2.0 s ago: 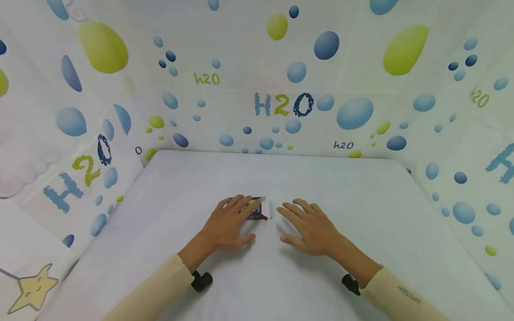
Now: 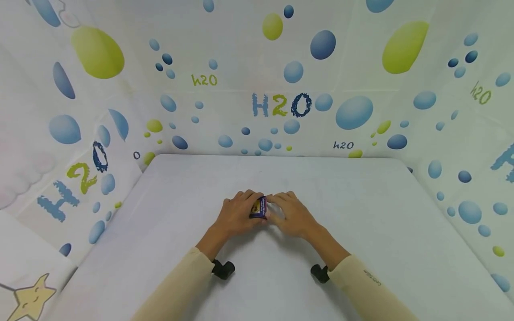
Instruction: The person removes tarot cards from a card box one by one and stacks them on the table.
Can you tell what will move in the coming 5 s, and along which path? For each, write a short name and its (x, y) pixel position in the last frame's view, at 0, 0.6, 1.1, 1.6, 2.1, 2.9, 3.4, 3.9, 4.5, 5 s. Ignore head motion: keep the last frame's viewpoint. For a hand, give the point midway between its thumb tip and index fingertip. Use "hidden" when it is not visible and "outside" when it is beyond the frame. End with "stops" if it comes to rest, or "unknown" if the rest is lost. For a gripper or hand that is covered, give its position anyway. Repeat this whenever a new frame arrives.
left hand: (259, 208) (262, 212) (265, 213) stops
right hand: (260, 206) (267, 208) (268, 209) (269, 210) (271, 209) (272, 209) (272, 210) (270, 209) (272, 208) (274, 207)

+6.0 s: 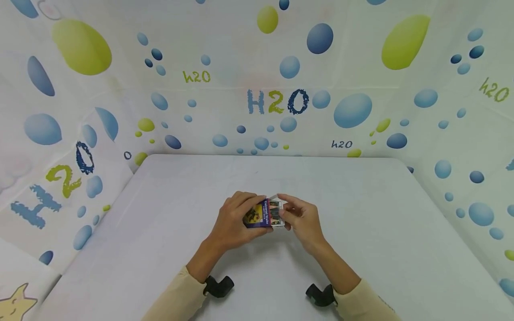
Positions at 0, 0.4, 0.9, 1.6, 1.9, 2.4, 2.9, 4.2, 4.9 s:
right hand: (272, 204) (272, 204) (274, 204) (278, 204) (278, 205) (279, 205) (280, 206) (287, 204) (286, 209)

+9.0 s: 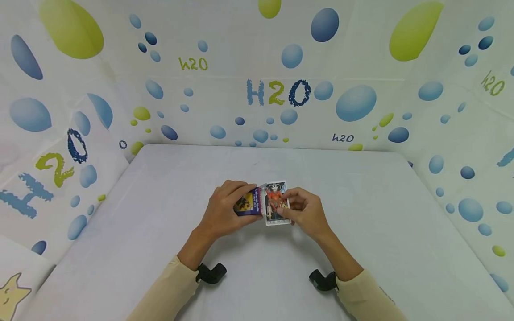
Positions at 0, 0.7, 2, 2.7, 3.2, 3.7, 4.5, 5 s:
tarot card with red-orange picture: (277, 203) (278, 202) (285, 205) (288, 212) stops
right hand: (273, 204) (275, 200) (282, 202) (283, 208) stops

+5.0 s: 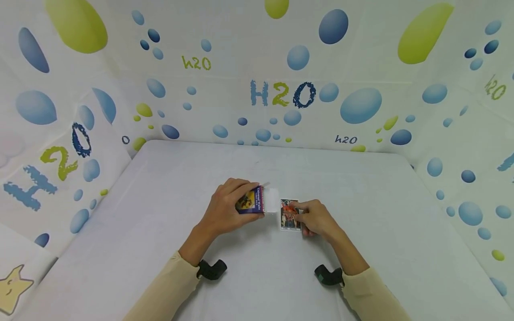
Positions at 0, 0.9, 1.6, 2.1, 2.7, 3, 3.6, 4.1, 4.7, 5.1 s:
right hand: (285, 211) (284, 201) (271, 200) (263, 204) (264, 206) (265, 206) (265, 206) (267, 204) (270, 204) (272, 204)

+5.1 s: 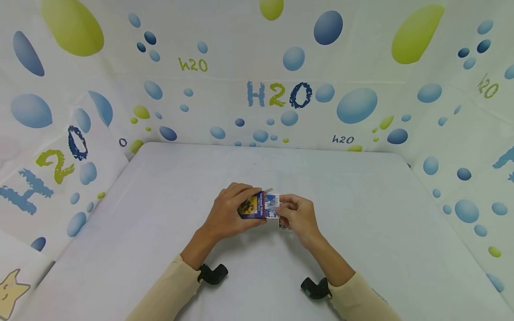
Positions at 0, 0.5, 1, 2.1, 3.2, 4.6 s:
right hand: (270, 204) (274, 204) (276, 204) (279, 196) (277, 201) (278, 205)

